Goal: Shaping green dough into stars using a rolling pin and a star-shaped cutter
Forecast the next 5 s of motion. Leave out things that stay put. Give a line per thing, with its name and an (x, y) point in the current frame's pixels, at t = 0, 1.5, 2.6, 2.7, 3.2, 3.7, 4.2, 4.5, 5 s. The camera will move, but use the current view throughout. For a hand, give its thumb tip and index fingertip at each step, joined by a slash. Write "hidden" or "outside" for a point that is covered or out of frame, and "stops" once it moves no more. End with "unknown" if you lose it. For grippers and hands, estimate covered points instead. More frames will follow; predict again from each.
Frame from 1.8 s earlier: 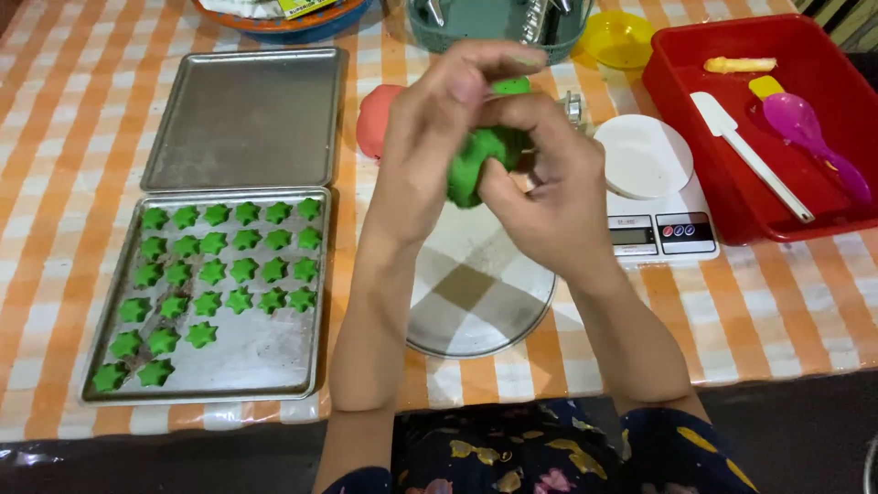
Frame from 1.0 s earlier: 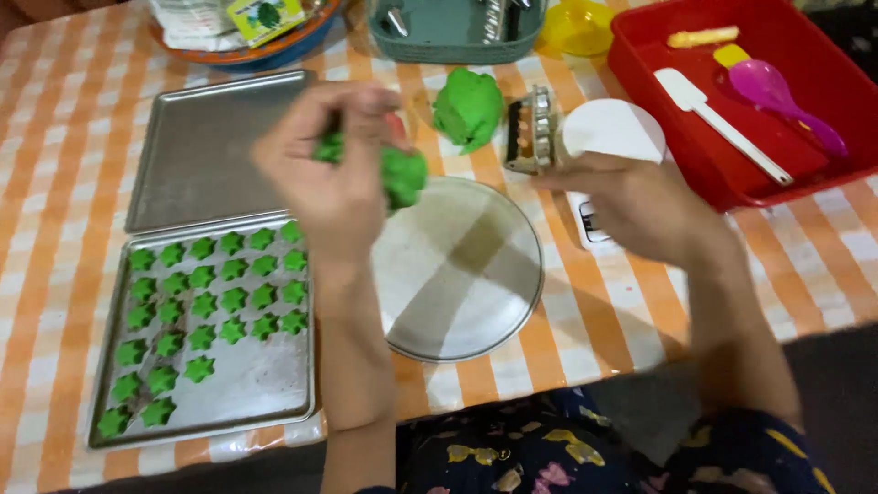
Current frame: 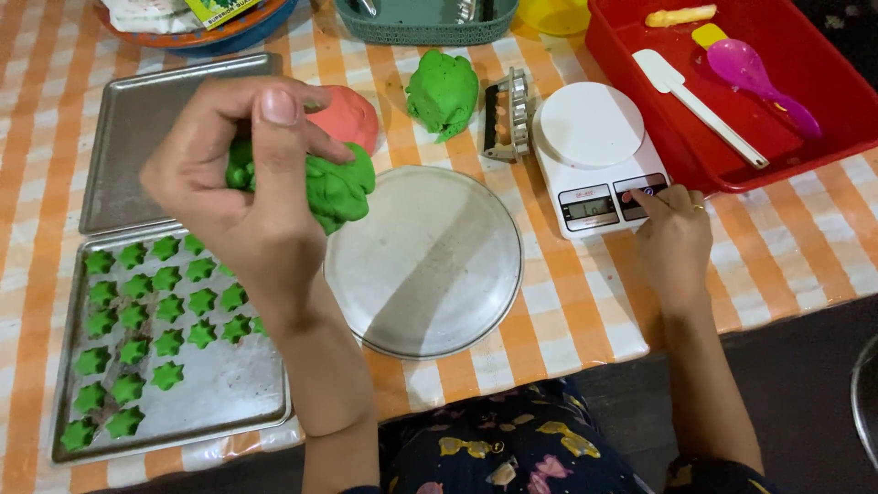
small green dough ball: (321, 181) (596, 110) (393, 203) (393, 230) (466, 157) (375, 181) (424, 203) (372, 201) (427, 163)
left hand: (272, 86)/(317, 108) (199, 104)/(204, 53) (317, 82)/(329, 35) (292, 97)/(315, 33) (524, 150)/(513, 90) (289, 105)/(340, 136) (380, 113)/(416, 185) (287, 84)/(310, 59) (481, 151)/(441, 127)
right hand: (669, 207)/(635, 187) (585, 85)/(599, 111) (377, 147)/(355, 153) (381, 167)/(401, 207) (550, 55)/(496, 83) (415, 189)/(397, 142) (429, 88)/(422, 129) (375, 170)/(357, 153) (550, 103)/(455, 138)

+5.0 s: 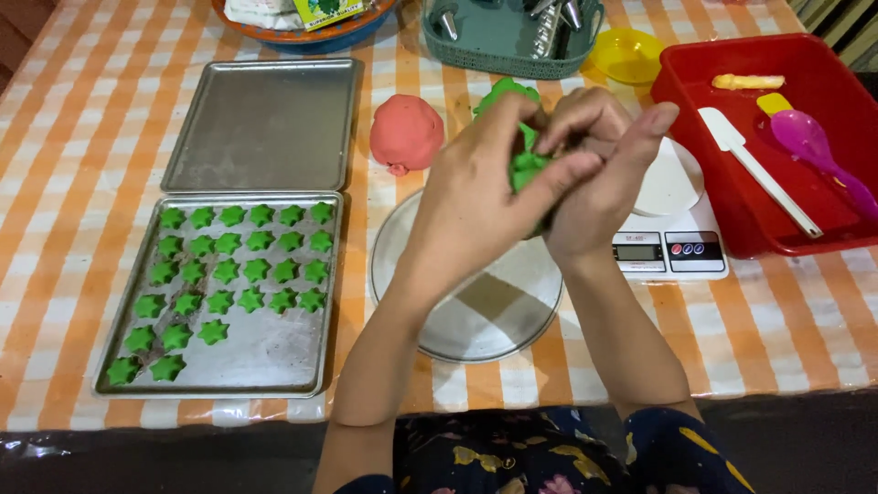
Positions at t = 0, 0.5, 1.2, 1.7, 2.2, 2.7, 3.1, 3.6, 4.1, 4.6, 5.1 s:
small green dough ball: (528, 167) (532, 175) (495, 206) (561, 147) (545, 152) (540, 200) (523, 186) (548, 168) (538, 178) (504, 207) (536, 155)
left hand: (585, 162)/(542, 139) (485, 99)/(511, 126) (458, 103)/(511, 66) (602, 170)/(580, 67) (583, 151)/(559, 121) (521, 121)/(512, 179) (507, 111)/(516, 113) (605, 172)/(536, 150) (499, 102)/(496, 153) (467, 115)/(535, 34) (603, 176)/(570, 68)
right hand: (664, 128)/(554, 150) (626, 139)/(547, 147) (511, 158)/(465, 163) (624, 100)/(586, 106) (635, 121)/(570, 114) (626, 91)/(562, 167) (561, 99)/(516, 114) (654, 112)/(578, 149) (607, 172)/(529, 140) (529, 151)/(479, 122) (588, 92)/(528, 148)

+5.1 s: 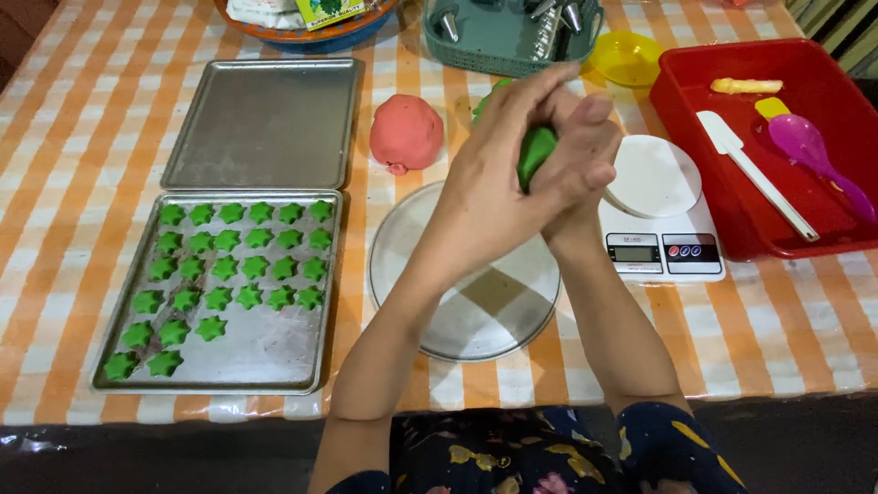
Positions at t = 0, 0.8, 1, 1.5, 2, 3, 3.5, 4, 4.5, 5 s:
small green dough ball: (536, 154) (534, 184) (535, 192) (537, 193) (510, 217) (506, 187) (516, 224) (545, 165) (509, 179) (488, 192)
left hand: (603, 174)/(572, 67) (480, 96)/(507, 159) (495, 106)/(519, 177) (525, 144)/(544, 167) (502, 123)/(506, 10) (492, 84)/(534, 120) (510, 145)/(539, 47) (598, 168)/(566, 56) (478, 93)/(502, 93) (441, 93)/(368, 2)
right hand: (588, 91)/(529, 146) (646, 131)/(548, 173) (635, 102)/(562, 145) (607, 69)/(554, 111) (525, 165)/(529, 131) (536, 209)/(509, 177) (508, 146)/(517, 177) (612, 112)/(559, 131) (608, 117)/(530, 142) (465, 173)/(473, 73)

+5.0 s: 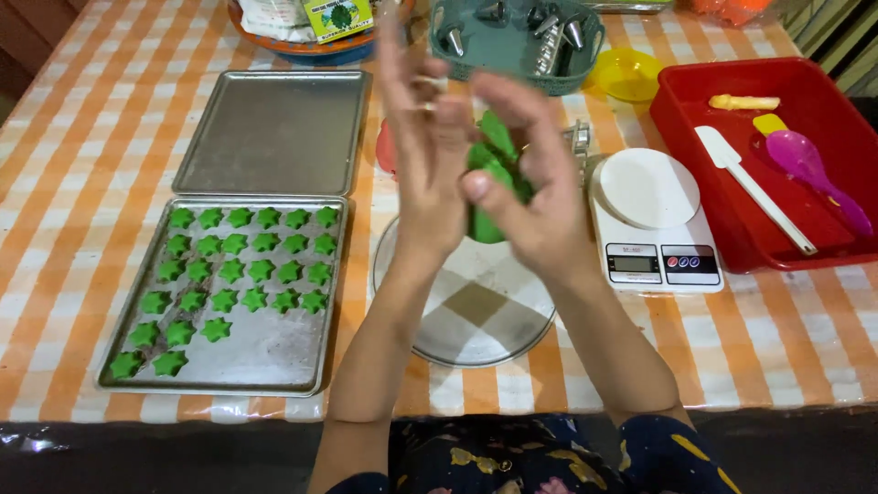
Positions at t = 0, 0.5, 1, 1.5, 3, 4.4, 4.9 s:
small green dough ball: (491, 195) (558, 175) (507, 175) (507, 201) (480, 286) (464, 293) (454, 248)
left hand: (447, 100)/(380, 15) (602, 173)/(586, 97) (470, 102)/(485, 65) (460, 145)/(465, 71) (458, 321)/(411, 266) stops
right hand: (470, 175)/(478, 82) (664, 121)/(596, 93) (501, 154)/(489, 49) (500, 125)/(476, 84) (461, 312)/(443, 249) (436, 309)/(416, 261) (396, 223)/(393, 186)

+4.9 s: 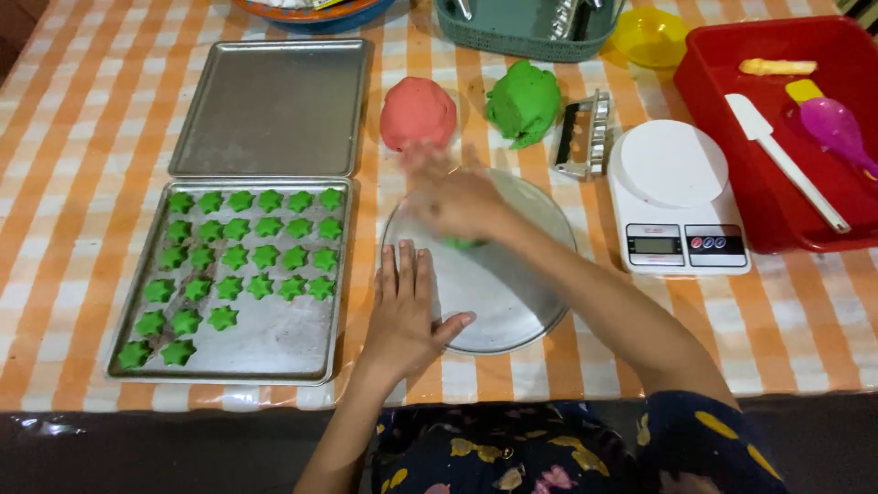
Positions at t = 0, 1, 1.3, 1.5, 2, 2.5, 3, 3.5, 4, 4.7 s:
small green dough ball: (465, 233) (481, 256) (494, 215) (463, 233) (497, 249) (489, 219) (482, 220) (474, 221) (467, 223) (485, 223)
right hand: (405, 208)/(400, 167) (441, 269)/(431, 222) (446, 190)/(444, 158) (411, 240)/(416, 205) (481, 279)/(459, 226) (467, 218)/(454, 198) (455, 258)/(436, 224) (422, 291)/(413, 246) (410, 197)/(403, 151) (445, 198)/(431, 172)

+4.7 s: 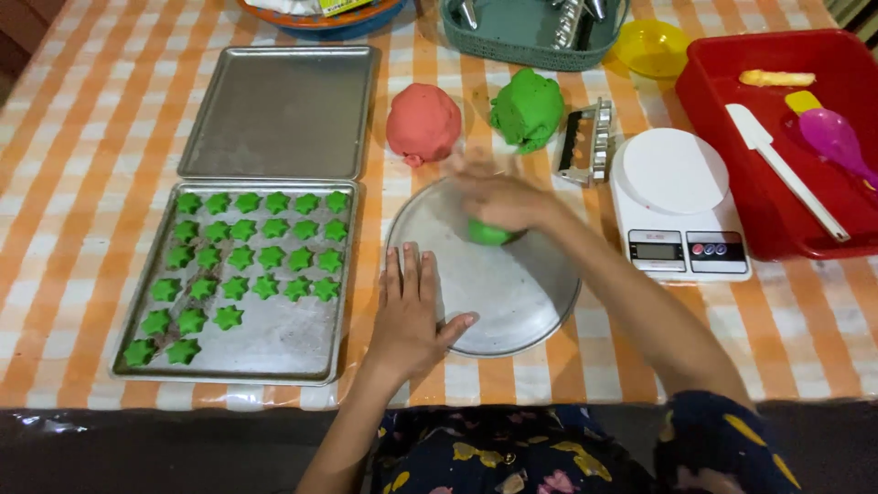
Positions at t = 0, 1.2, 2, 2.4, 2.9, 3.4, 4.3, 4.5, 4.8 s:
small green dough ball: (491, 226) (494, 244) (476, 223) (469, 240) (460, 261) (479, 229) (478, 228) (487, 242) (503, 264)
right hand: (452, 201)/(438, 176) (488, 270)/(473, 230) (439, 221)/(438, 187) (474, 265)/(465, 245) (424, 271)/(420, 237) (413, 203)/(414, 153) (415, 192)/(411, 164) (412, 239)/(400, 198) (480, 274)/(468, 226)

